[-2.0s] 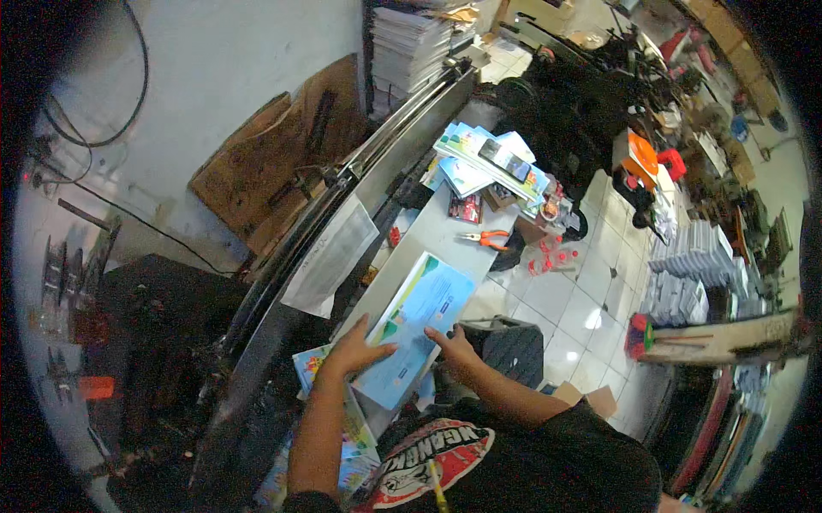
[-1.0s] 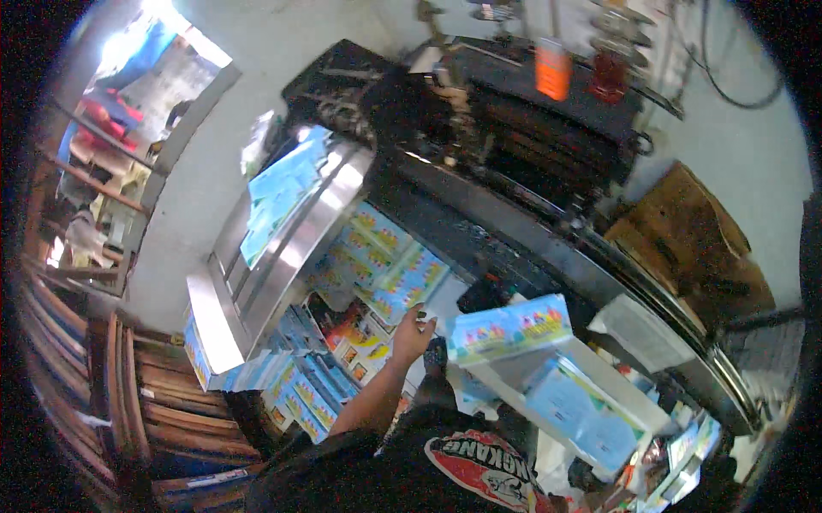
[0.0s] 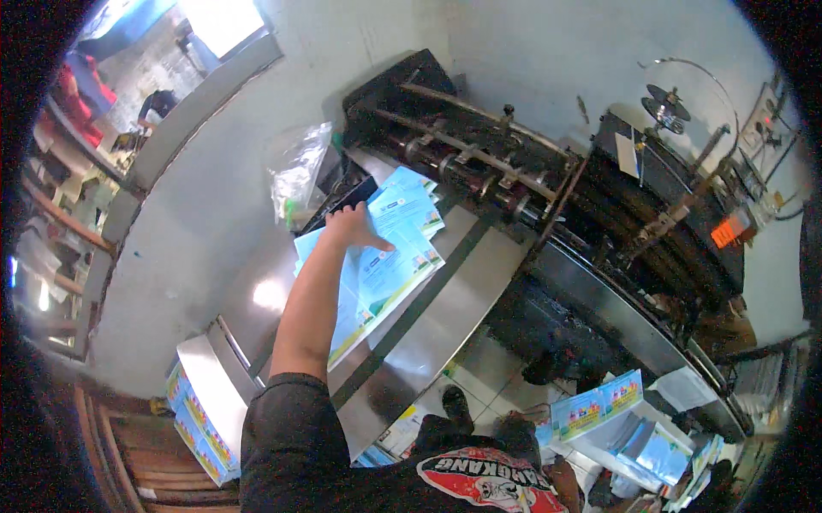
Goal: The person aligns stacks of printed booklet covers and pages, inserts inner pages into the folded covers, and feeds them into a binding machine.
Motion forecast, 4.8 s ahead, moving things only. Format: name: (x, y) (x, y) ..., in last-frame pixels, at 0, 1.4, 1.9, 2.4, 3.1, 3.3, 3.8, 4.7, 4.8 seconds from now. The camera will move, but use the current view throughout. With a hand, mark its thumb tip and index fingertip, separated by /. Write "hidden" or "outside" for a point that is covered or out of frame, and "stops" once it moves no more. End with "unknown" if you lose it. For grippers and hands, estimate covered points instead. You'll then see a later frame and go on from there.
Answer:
bundle of bound blue booklets: (372, 263) (327, 366) (328, 404) (297, 409) (151, 435) (150, 451) outside (296, 451) (292, 447)
single blue booklet: hidden (361, 251) (369, 263) (373, 232) (399, 195) (658, 149) (437, 238) (303, 419) (298, 380)
left hand: (387, 254)/(357, 205) (346, 378)/(347, 350) (386, 409)/(389, 390) (348, 436)/(351, 416) (181, 489)/(155, 480) (188, 489)/(167, 481) outside (357, 436)/(360, 411) (356, 425)/(343, 402)
right hand: (546, 469)/(550, 466) (436, 284)/(435, 265) (394, 247)/(383, 221) (441, 283)/(422, 274) (596, 169)/(582, 137) (567, 226)/(573, 204) (446, 286)/(438, 274) (366, 400)/(343, 386) (390, 404)/(362, 388)

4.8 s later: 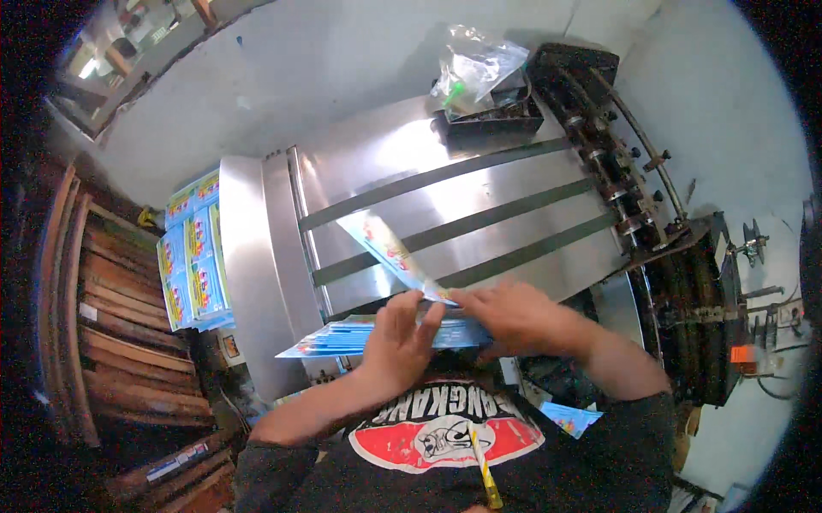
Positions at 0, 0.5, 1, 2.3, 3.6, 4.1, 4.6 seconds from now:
thin stack of blue booklets: (570, 418) (570, 418) (570, 418) (570, 418) (570, 418) (570, 418) (556, 406)
bundle of bound blue booklets: (385, 337) (418, 337) (424, 337) (425, 322) (375, 131) (363, 143) (363, 143)
left hand: (428, 335)/(440, 304) (397, 361)/(394, 317) (253, 344)/(259, 324) (379, 347)/(352, 315) (585, 333)/(580, 314) (636, 512)/(634, 497) (550, 403)/(552, 381)
right hand: (479, 328)/(457, 299) (525, 319)/(503, 279) (568, 264)/(511, 262) (510, 306)/(520, 263) (525, 439)/(530, 432) (503, 505)/(506, 502) outside

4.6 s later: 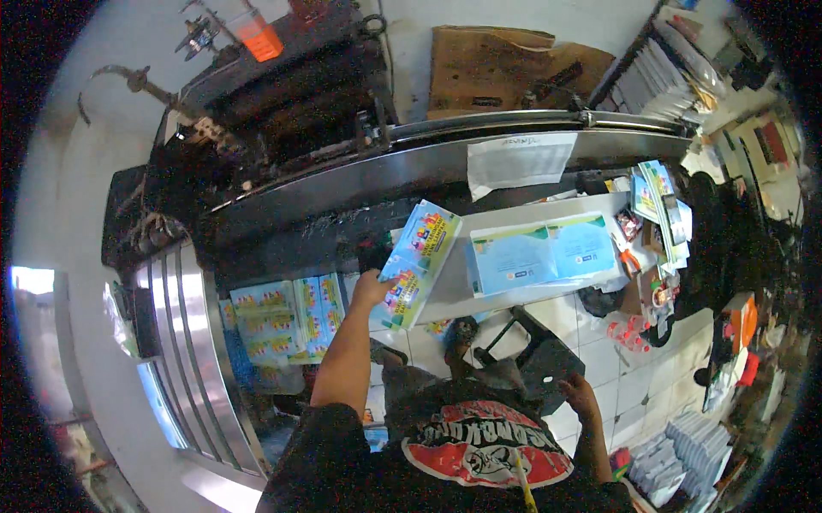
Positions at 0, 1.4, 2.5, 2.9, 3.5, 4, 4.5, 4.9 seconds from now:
thin stack of blue booklets: (416, 264) (219, 413) (220, 412) (228, 411) (237, 412) (228, 413) (235, 416) (184, 394)
single blue booklet: hidden hidden hidden hidden (170, 420) (138, 412) (151, 422) (130, 423)
left hand: (396, 282)/(376, 272) (219, 458)/(210, 461) (224, 455)/(212, 461) (227, 456)/(228, 462) (233, 457)/(241, 458) (229, 454)/(239, 454) (233, 454)/(240, 455) (201, 449)/(192, 448)
right hand: (560, 380)/(561, 378) (210, 376)/(183, 355) (209, 371)/(182, 350) (199, 358)/(192, 349) (139, 362)/(138, 359) (147, 444)/(140, 435) (168, 423)/(155, 410) (176, 390)/(178, 368)

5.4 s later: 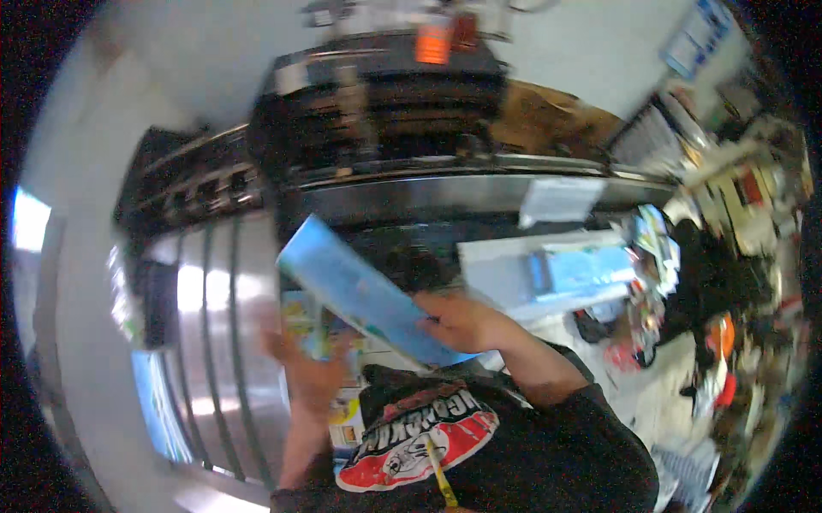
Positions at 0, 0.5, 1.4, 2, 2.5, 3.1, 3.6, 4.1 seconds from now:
large stack of blue booklets: (582, 272) (582, 272) (582, 272) (582, 272) (582, 272) (582, 272) (565, 268) (555, 270)
thin stack of blue booklets: (370, 295) (527, 301) (572, 276) (605, 244) (609, 195) (572, 259) (570, 266) hidden
left hand: (351, 342)/(311, 308) (457, 289)/(456, 275) (517, 280)/(513, 269) (555, 233)/(550, 226) (588, 169)/(576, 146) (562, 241)/(564, 231) (564, 252)/(559, 238) (538, 219)/(527, 209)
right hand: (421, 324)/(408, 299) (594, 313)/(591, 295) (619, 293)/(624, 282) (644, 264)/(640, 247) (627, 247)/(618, 236) (580, 300)/(572, 297) (581, 289)/(570, 297) (633, 276)/(616, 283)

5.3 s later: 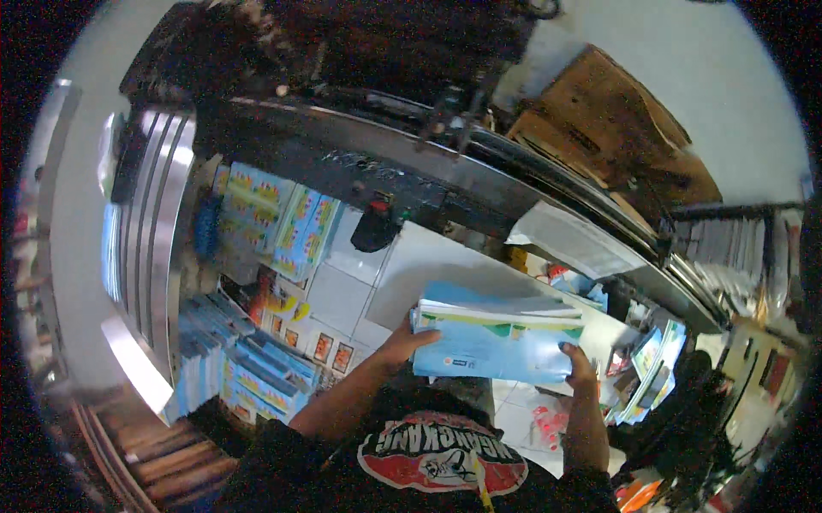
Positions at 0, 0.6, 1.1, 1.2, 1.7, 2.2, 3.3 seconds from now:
large stack of blue booklets: (496, 337) (398, 305) (389, 303) (390, 303) (382, 294) (378, 297) (398, 299)
left hand: (439, 337)/(432, 311) (370, 365)/(388, 348) (348, 364)/(374, 348) (318, 357)/(340, 341) (354, 230)/(383, 241) (357, 223)/(383, 236) (347, 251)/(361, 251)
right hand: (559, 346)/(558, 336) (420, 241)/(417, 235) (399, 244)/(405, 233) (397, 242)/(402, 229) (458, 251)/(449, 252) (420, 260)/(422, 258) (360, 295)/(416, 282)

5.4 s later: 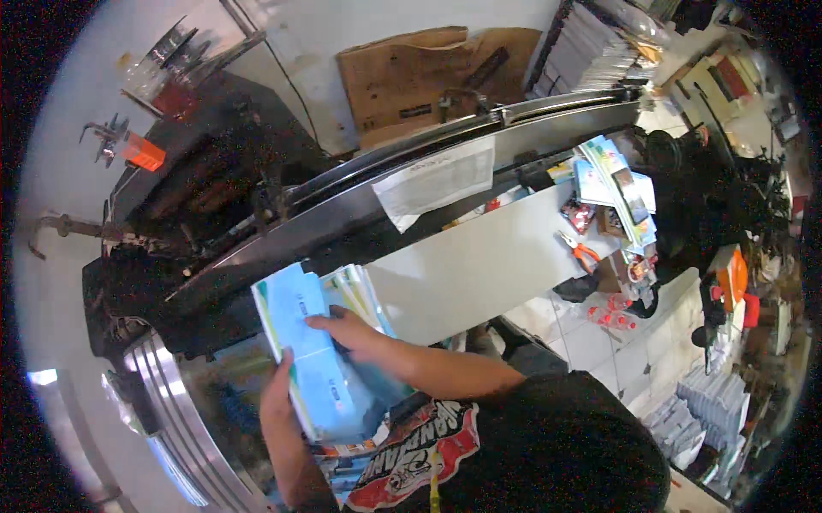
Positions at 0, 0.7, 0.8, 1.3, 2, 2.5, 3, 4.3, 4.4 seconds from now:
thick batch of folded blue booklets: (315, 353) (407, 278) (434, 265) (484, 276) (499, 266) (488, 249) (486, 247) (498, 275) (489, 271)
left hand: (288, 354)/(301, 352) (407, 309)/(378, 294) (433, 299)/(408, 285) (455, 327)/(401, 298) (461, 303)/(421, 275) (453, 299)/(425, 277) (444, 289)/(422, 277) (456, 323)/(429, 302) (452, 320)/(423, 302)
right hand: (306, 318)/(315, 315) (459, 311)/(443, 269) (483, 293)/(470, 258) (506, 273)/(491, 260) (560, 262)/(546, 220) (540, 253)/(543, 202) (533, 251)/(542, 207) (542, 276)/(550, 218) (538, 275)/(544, 219)

